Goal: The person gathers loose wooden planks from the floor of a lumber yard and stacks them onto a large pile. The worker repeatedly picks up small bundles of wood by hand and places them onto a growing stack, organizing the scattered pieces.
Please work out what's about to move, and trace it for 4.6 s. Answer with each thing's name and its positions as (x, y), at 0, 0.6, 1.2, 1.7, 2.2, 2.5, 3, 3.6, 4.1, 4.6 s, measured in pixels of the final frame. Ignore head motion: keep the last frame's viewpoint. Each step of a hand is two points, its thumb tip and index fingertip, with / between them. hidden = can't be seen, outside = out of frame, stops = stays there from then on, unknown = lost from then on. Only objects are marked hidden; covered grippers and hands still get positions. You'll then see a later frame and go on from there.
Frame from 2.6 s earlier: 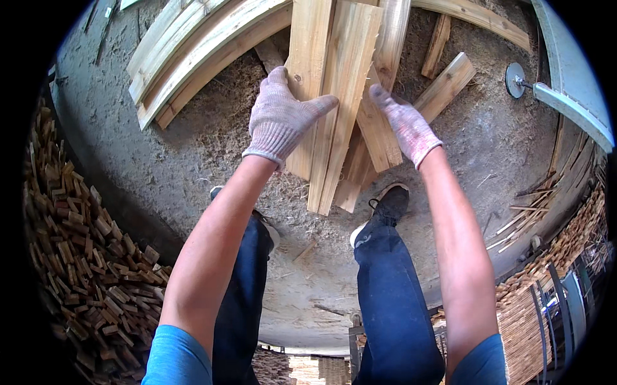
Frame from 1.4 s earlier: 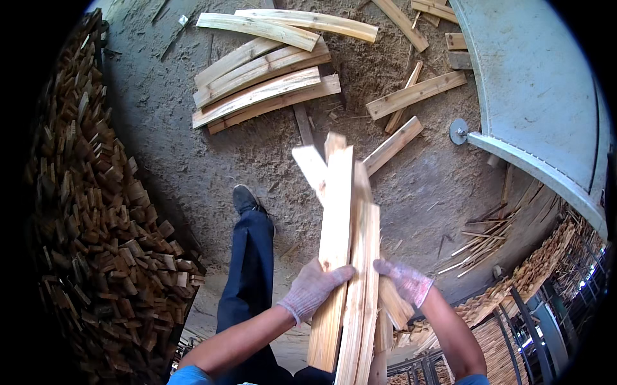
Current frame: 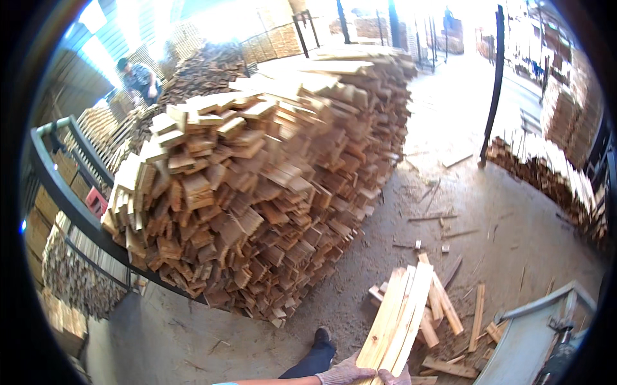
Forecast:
bundle of pale wooden planks: (400, 322) (185, 128) (137, 162) (115, 139) (182, 118) hidden hidden hidden hidden hidden
left hand: (376, 375)/(373, 349) (153, 180)/(181, 160) (130, 210)/(112, 188) (121, 207)/(114, 194) (197, 273)/(187, 239) (309, 317)/(316, 302) (351, 356)/(355, 348) (358, 376)/(361, 367) (363, 364)/(366, 355) (363, 364)/(363, 356)
right hand: (380, 371)/(390, 359) (156, 165)/(183, 127) (125, 147)/(157, 134) (143, 196)/(154, 150) (254, 272)/(266, 241) outside outside outside (389, 384)/outside (391, 375)/outside

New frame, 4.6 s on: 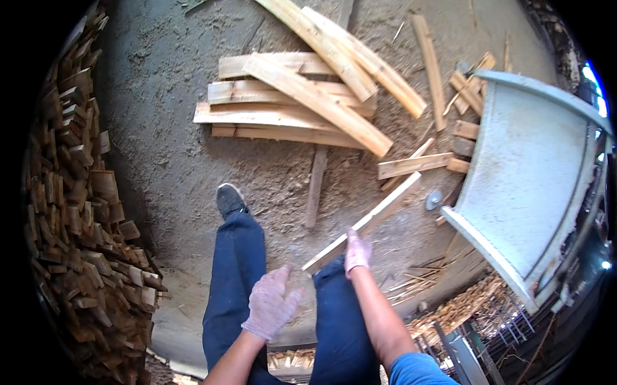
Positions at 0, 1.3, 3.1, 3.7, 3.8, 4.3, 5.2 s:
bundle of knotty wooden planks: (294, 94) (294, 94) (302, 101) (291, 122) (292, 126) (289, 122) (288, 147)
narrow knotty plank: (362, 223) (285, 116) (279, 117) (261, 127) (260, 129) (261, 122) (252, 148)
pale plank with dark knots: (415, 165) (423, 179) (295, 116) (285, 136) (284, 139) (279, 134) (280, 159)
long tan plank: (430, 70) (430, 70) (383, 49) (305, 101) (307, 106) (298, 108) (299, 112)
left hand: (302, 291)/(289, 267) (312, 271)/(300, 249) (291, 135)/(291, 136) (285, 165)/(279, 161) (282, 166)/(281, 163) (273, 160)/(281, 158) (266, 177)/(278, 175)
right hand: (348, 227)/(359, 233) (408, 189)/(402, 193) (406, 79)/(417, 63) (340, 151)/(348, 135) (336, 149)/(345, 135) (309, 143)/(317, 133) (310, 150)/(310, 153)

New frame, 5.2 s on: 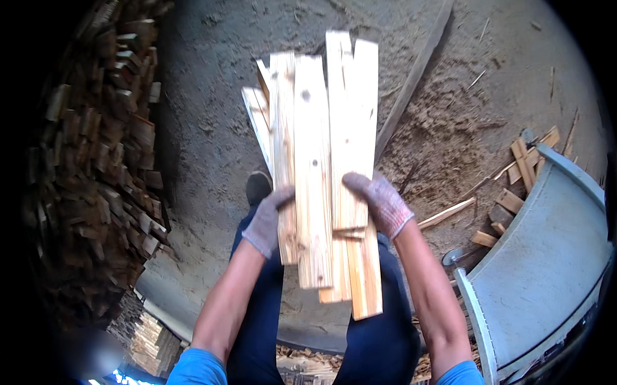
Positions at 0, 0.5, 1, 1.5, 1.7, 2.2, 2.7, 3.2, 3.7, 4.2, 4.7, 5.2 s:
bundle of knotty wooden planks: (320, 168) (304, 247) (304, 272) hidden hidden hidden hidden hidden hidden hidden hidden hidden
narrow knotty plank: (283, 159) (270, 212) hidden hidden hidden hidden hidden hidden hidden hidden hidden hidden
pale plank with dark knots: (313, 171) (304, 226) hidden hidden hidden hidden hidden hidden hidden hidden hidden hidden
long tan plank: (345, 133) (333, 218) hidden hidden hidden hidden hidden hidden hidden hidden hidden hidden
left hand: (291, 187)/(306, 186) (279, 237)/(302, 237) (294, 265)/(316, 261) unknown
right hand: (343, 176)/(344, 175) (339, 230)/(331, 231) (353, 255)/(338, 255) unknown

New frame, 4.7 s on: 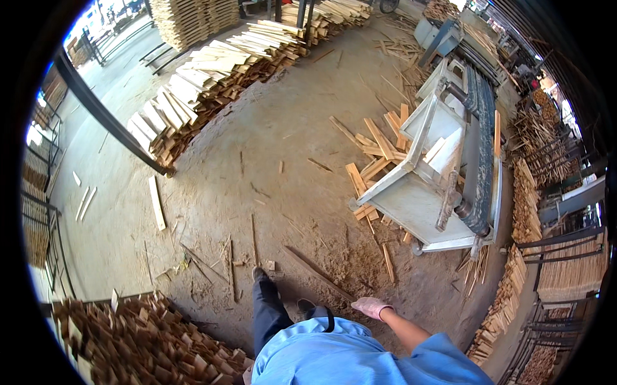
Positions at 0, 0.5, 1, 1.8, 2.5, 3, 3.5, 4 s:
golden wooden plank: hidden (375, 171) (375, 171) (375, 171) (374, 169) (368, 161) (357, 147) (357, 147)
pale wooden plank: hidden (386, 152) (386, 152) (386, 152) (386, 152) (370, 153) (353, 143) (353, 143)
long yellowish plank: (379, 139) (379, 139) (379, 139) (379, 139) (379, 139) (375, 142) (346, 139) (347, 136)
left hand: (252, 362)/(252, 364) (198, 232)/(200, 235) (251, 172)/(246, 174) (330, 123)/(326, 127) (360, 151)/(361, 143) (351, 158)/(353, 154) (341, 140)/(333, 134) (346, 143)/(340, 135)
right hand: (352, 307)/(355, 306) (354, 278)/(350, 278) (356, 175)/(357, 185) (359, 166)/(363, 179) (367, 171)/(365, 178) (361, 158)/(357, 162) (365, 177)/(375, 186) (374, 190)/(378, 200)

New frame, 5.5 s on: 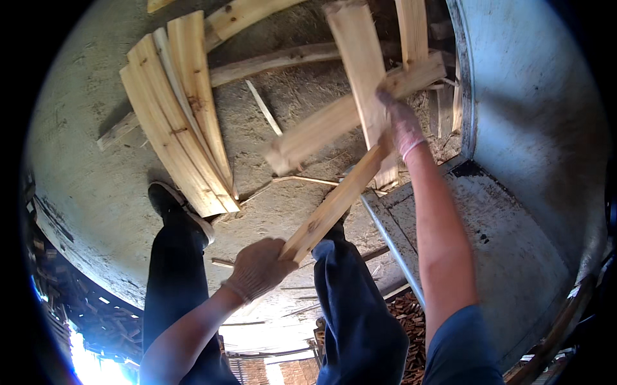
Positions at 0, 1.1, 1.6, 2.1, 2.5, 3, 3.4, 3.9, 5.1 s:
broad tan plank: (366, 87) outside (236, 5) (156, 88) (175, 74) stops
flat yellow plank: (335, 202) (142, 144) (147, 132) (133, 121) (133, 121) (133, 121) (133, 121) (133, 121) (153, 116)
brownish wooden plank: (347, 114) (185, 152) (185, 152) (185, 152) (185, 152) (185, 152) hidden hidden hidden
wide split-grain plank: outside outside outside outside outside outside (237, 77) (251, 62) (194, 103)
long rough dark batten: (265, 62) (265, 62) (265, 62) (265, 62) (265, 62) (265, 62) (265, 62) (295, 50) (221, 54)
left hand: (297, 262)/(280, 257) (185, 225)/(181, 207) (193, 199)/(191, 179) (173, 179)/(163, 173) (193, 146)/(138, 142) (168, 157)/(129, 152) (179, 148)/(134, 152) (183, 149)/(141, 146) (182, 148)/(157, 147)
right hand: (375, 90)/(377, 92) (236, 164)/(254, 98) (260, 9)/outside (150, 124)/(198, 82) outside outside/(328, 5) (365, 49)/(362, 69) (359, 8)/(358, 18) (187, 97)/(221, 75)

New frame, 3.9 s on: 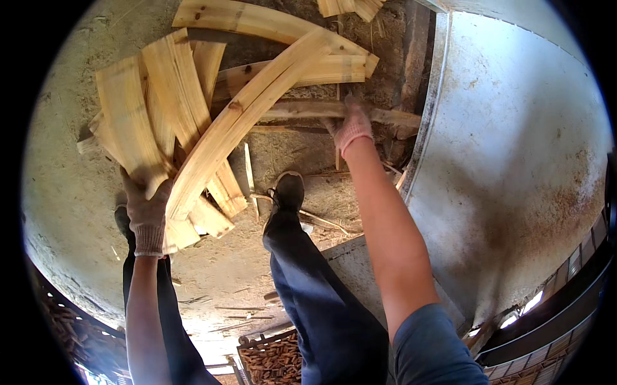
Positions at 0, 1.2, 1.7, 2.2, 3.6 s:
wide split-grain plank: (241, 114) (186, 145) stops
long rough dark batten: (280, 110) (224, 108) stops
yellow knotted plank: (280, 24) (280, 24) (260, 19) (315, 11) (148, 122)
yellow plank with two knots: (304, 71) (304, 71) (304, 71) (304, 71) (287, 57)
left hand: (165, 182)/(123, 165) (174, 191)/(136, 168) (183, 180)/(133, 170) (177, 181)/(134, 174) (179, 183)/(120, 172)
right hand: (348, 94)/(342, 98) (194, 154)/(219, 129) (296, 40)/(318, 24) (298, 17)/(328, 27) (300, 46)/(307, 31)

